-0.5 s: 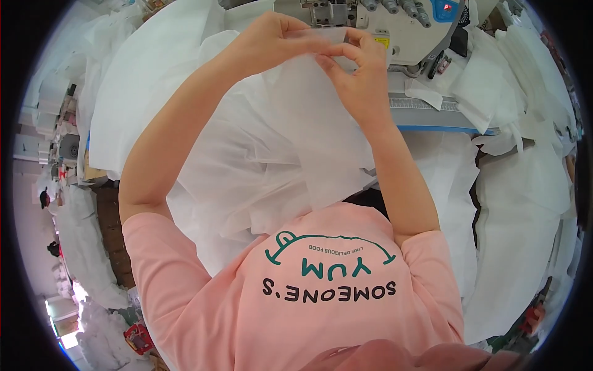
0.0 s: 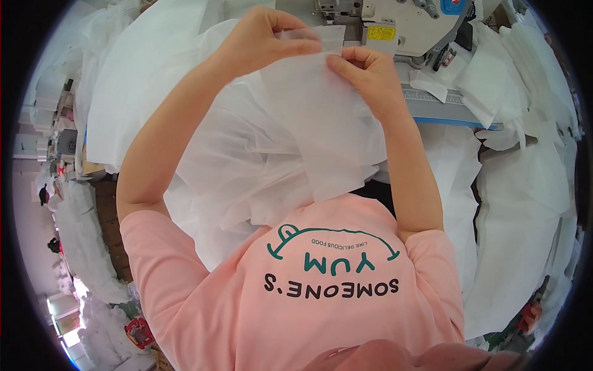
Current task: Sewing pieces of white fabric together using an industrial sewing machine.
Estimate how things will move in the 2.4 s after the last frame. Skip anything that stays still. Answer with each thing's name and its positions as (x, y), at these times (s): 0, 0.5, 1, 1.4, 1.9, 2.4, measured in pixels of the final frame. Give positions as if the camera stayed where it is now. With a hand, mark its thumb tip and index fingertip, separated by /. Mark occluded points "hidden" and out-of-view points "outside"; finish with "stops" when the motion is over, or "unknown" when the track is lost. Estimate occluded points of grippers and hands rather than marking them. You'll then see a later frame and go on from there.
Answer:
sheer white fabric: (278, 134) (272, 136) (242, 114) (252, 88) (238, 103) (203, 129)
left hand: (303, 55)/(308, 40) (261, 50)/(271, 42) (291, 46)/(294, 24) (327, 34)/(328, 8) (187, 56)/(143, 46) (259, 146)/(241, 122)
right hand: (328, 61)/(329, 60) (343, 47)/(340, 50) (306, 20)/(316, 21) (337, 34)/(336, 40) (346, 160)/(331, 143) (310, 182)/(306, 168)

